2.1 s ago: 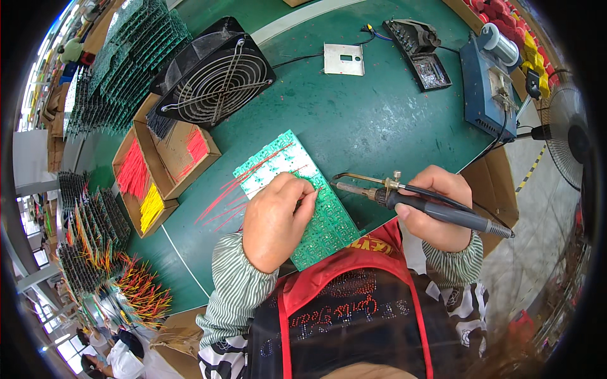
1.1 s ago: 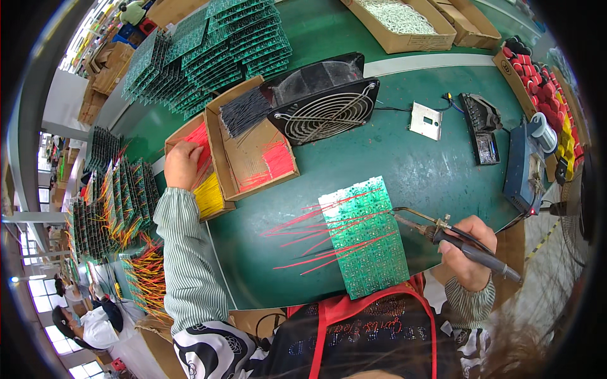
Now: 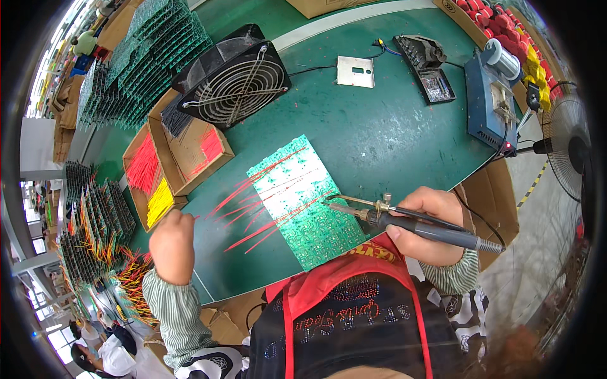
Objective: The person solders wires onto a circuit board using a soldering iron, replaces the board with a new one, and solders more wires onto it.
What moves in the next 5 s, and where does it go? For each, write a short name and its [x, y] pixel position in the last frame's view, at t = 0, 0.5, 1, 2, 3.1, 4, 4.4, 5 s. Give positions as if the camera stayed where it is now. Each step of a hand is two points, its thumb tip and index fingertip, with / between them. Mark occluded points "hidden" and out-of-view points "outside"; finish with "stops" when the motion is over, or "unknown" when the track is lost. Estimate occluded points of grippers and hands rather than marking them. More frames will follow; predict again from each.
grey soldering iron with solder feeder: [414, 226] [392, 253] [384, 247] [399, 242] [419, 237] [431, 232] [431, 230] [434, 240]
small bunch of red wires: [188, 221] [274, 244] [277, 242] [293, 234] [309, 225] [303, 219] [323, 216] [273, 217]
left hand: [191, 226]/[191, 229] [287, 242]/[283, 239] [290, 239]/[284, 239] [303, 234]/[298, 232] [317, 226]/[311, 225] [295, 217]/[293, 214] [333, 218]/[326, 216] [285, 212]/[281, 213]
right hand: [390, 230]/[400, 218] [367, 258]/[378, 248] [359, 250]/[370, 242] [378, 246]/[388, 236] [397, 238]/[408, 230] [410, 236]/[419, 225] [411, 231]/[420, 222] [415, 243]/[425, 232]

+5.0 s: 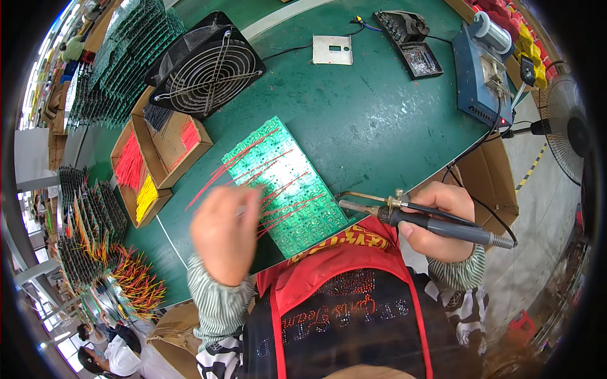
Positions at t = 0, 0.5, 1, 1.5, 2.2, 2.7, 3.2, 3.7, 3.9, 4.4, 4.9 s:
grey soldering iron with solder feeder: [423, 222] [382, 255] [380, 252] [396, 250] [395, 246] [410, 244] [413, 241] [415, 230] [423, 218] [419, 186] [421, 175]
small bunch of red wires: [249, 204] [273, 250] [276, 248] [245, 245] [285, 244] [229, 228] [301, 237] [297, 235] hidden hidden hidden
left hand: [260, 198]/[256, 198] [283, 247]/[277, 247] [284, 249]/[279, 246] [243, 243]/[240, 242] [295, 244]/[290, 241] [240, 232]/[233, 225] [313, 234]/[307, 232] [306, 234]/[301, 231] [232, 231]/[230, 229] [146, 150]/[143, 150] [143, 150]/[131, 143]
right hand: [402, 226]/[412, 214] [357, 260]/[367, 251] [357, 256]/[365, 247] [373, 256]/[383, 245] [372, 251]/[382, 240] [387, 250]/[395, 238] [392, 243]/[400, 231] [395, 237]/[405, 225] [402, 225]/[412, 212] [401, 195]/[412, 184] [419, 189]/[424, 181]

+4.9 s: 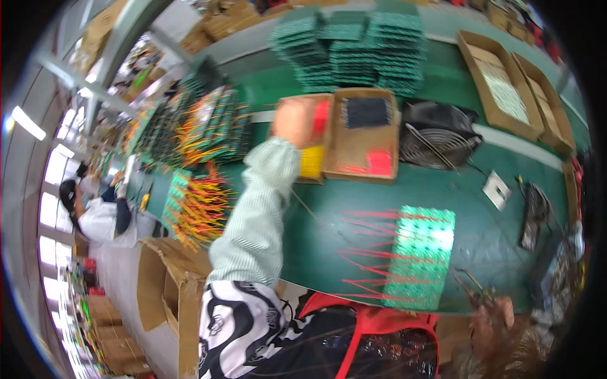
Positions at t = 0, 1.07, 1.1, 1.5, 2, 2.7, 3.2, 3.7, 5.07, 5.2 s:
grey soldering iron with solder feeder: [488, 303] [473, 340] [473, 340] [471, 338] [481, 327] [485, 302] [489, 285] [489, 287] [494, 275] [493, 275]
single red wire: hidden [410, 291] [410, 291] [409, 291] [393, 293] stops
small bunch of yellow wires: hidden hidden hidden hidden hidden hidden [303, 149] [295, 143] [419, 204] [420, 207]
left hand: [315, 125]/[310, 110] [421, 297]/[420, 294] [421, 297]/[420, 294] [422, 295]/[421, 292] [407, 292]/[411, 288] [299, 158]/[298, 152] [303, 150]/[301, 146] [303, 145]/[307, 138] [412, 212]/[408, 204] [413, 215]/[411, 208]
right hand: [482, 311]/[486, 308] [463, 334]/[469, 331] [463, 334]/[469, 331] [460, 333]/[468, 329] [469, 322]/[477, 318] [477, 298]/[482, 297] [482, 286]/[488, 283] [483, 285]/[489, 283] [488, 272]/[493, 267] [485, 274]/[492, 268]

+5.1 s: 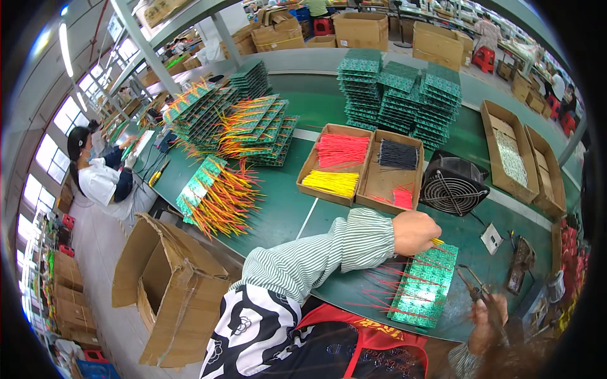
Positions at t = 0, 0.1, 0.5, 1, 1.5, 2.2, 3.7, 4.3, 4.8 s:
grey soldering iron with solder feeder: [487, 305] [486, 305] [479, 301] [471, 295] [468, 286] [475, 291] hidden [486, 298] [489, 301]
small bunch of yellow wires: [435, 241] [435, 243] [412, 232] [412, 239] [411, 238] [415, 213] [434, 246] [432, 209] [445, 250]
left hand: [429, 246]/[426, 239] [429, 249]/[428, 243] [416, 243]/[415, 236] [413, 247]/[413, 240] [413, 248]/[411, 241] [416, 219]/[415, 211] [436, 253]/[434, 248] [433, 220]/[433, 215] [447, 255]/[444, 251]
right hand: [482, 302]/[486, 300] [480, 303]/[485, 300] [467, 295]/[473, 293] [459, 284]/[464, 283] [455, 275]/[459, 275] [465, 283]/[470, 282] unknown

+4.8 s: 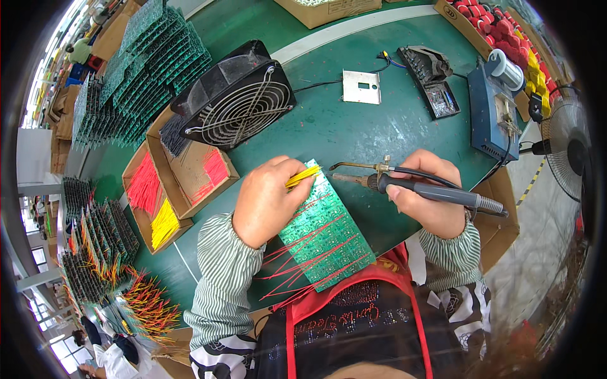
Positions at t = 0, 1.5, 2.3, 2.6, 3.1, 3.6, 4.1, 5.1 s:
grey soldering iron with solder feeder: [419, 189] [387, 239] [384, 233] [394, 228] [392, 228] [408, 223] [408, 219] [426, 214]
small bunch of yellow wires: [302, 176] [269, 231] [263, 228] [271, 225] [286, 217] [268, 210] [302, 207] [315, 198]
left hand: [308, 180]/[302, 176] [275, 234]/[269, 229] [265, 229]/[258, 223] [268, 228]/[262, 221] [293, 221]/[287, 217] [268, 211]/[261, 207] [307, 213]/[302, 208] [321, 202]/[314, 198]
right hand: [392, 191]/[399, 183] [359, 242]/[369, 230] [356, 237]/[367, 225] [367, 234]/[376, 222] [367, 229]/[375, 219] [384, 226]/[392, 215] [383, 222]/[391, 212] [403, 217]/[410, 205]

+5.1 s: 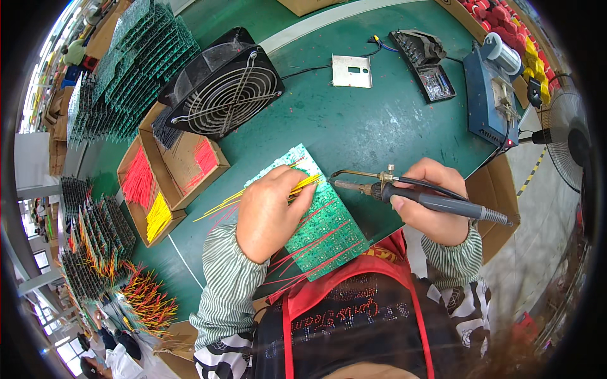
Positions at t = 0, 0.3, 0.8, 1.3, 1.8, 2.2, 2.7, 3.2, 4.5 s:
grey soldering iron with solder feeder: [421, 199] [419, 198] [430, 217] [395, 251] [380, 243] [392, 244] [402, 239] [398, 237] [415, 230]
small bunch of yellow wires: [304, 184] [304, 185] [259, 212] [275, 235] [274, 232] [241, 228] [288, 224] [292, 224] hidden
left hand: [311, 188]/[304, 184] [309, 190]/[304, 185] [262, 216]/[257, 209] [280, 238]/[275, 233] [281, 238]/[275, 232] [248, 232]/[241, 228] [294, 229]/[287, 225] [297, 228]/[290, 225] unknown
right hand: [397, 202]/[404, 189] [393, 200]/[401, 188] [404, 220]/[414, 207] [366, 252]/[376, 243] [353, 248]/[362, 236] [366, 246]/[375, 236] [375, 241]/[385, 231] [371, 241]/[382, 229] [388, 232]/[398, 223]

